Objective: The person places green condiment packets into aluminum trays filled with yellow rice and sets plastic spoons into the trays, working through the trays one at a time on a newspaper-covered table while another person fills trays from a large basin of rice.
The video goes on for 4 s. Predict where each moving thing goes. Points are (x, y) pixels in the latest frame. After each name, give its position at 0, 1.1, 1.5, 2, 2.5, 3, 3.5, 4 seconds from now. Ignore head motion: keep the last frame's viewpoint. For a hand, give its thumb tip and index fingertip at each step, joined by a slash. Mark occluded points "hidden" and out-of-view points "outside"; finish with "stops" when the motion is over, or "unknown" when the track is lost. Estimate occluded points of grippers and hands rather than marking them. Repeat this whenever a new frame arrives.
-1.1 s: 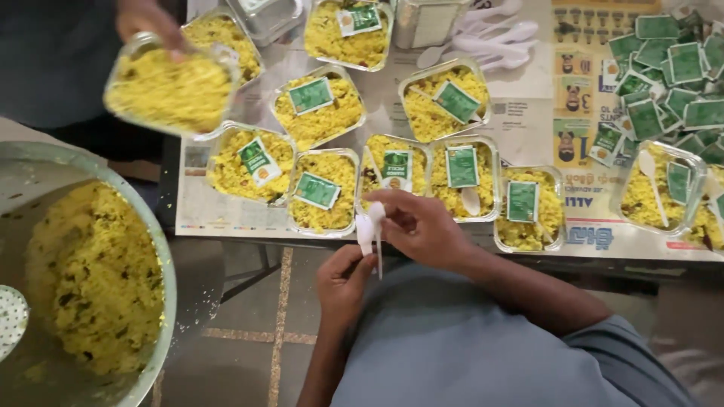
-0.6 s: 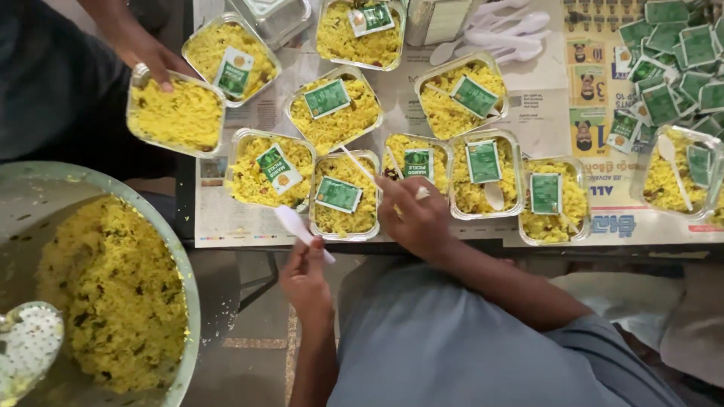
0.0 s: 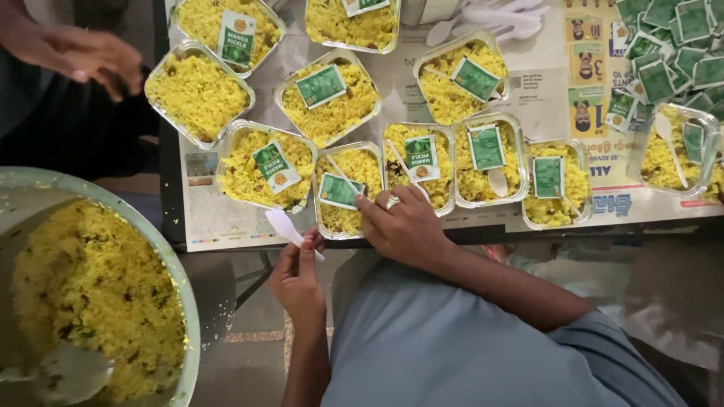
bunch of white plastic spoons: (293, 233) (253, 237) (276, 201) (217, 239) (204, 244) (248, 232) (328, 194) (323, 192)
white plastic spoon: (348, 182) (378, 201) (378, 201) (378, 201) (378, 201) (378, 201) hidden hidden
white plastic spoon: hidden (325, 202) (289, 171) (267, 174) (262, 184) (265, 176) (267, 166) (267, 166)
aluminum tray of yellow rice with pickle packet: (266, 167) (266, 167) (266, 167) (257, 203) (263, 194) (267, 184) (263, 171) (263, 171)
left hand: (307, 243)/(310, 233) (271, 240)/(268, 226) (288, 210)/(291, 205) (236, 243)/(233, 235) (226, 242)/(209, 231) (270, 237)/(269, 232) (343, 224)/(340, 217) (333, 217)/(333, 211)
right hand: (367, 220)/(357, 199) (365, 192)/(365, 185) (324, 164)/(314, 160) (313, 174)/(295, 169) (306, 190)/(286, 182) (302, 175)/(283, 160) (337, 198)/(319, 180) (354, 180)/(344, 174)

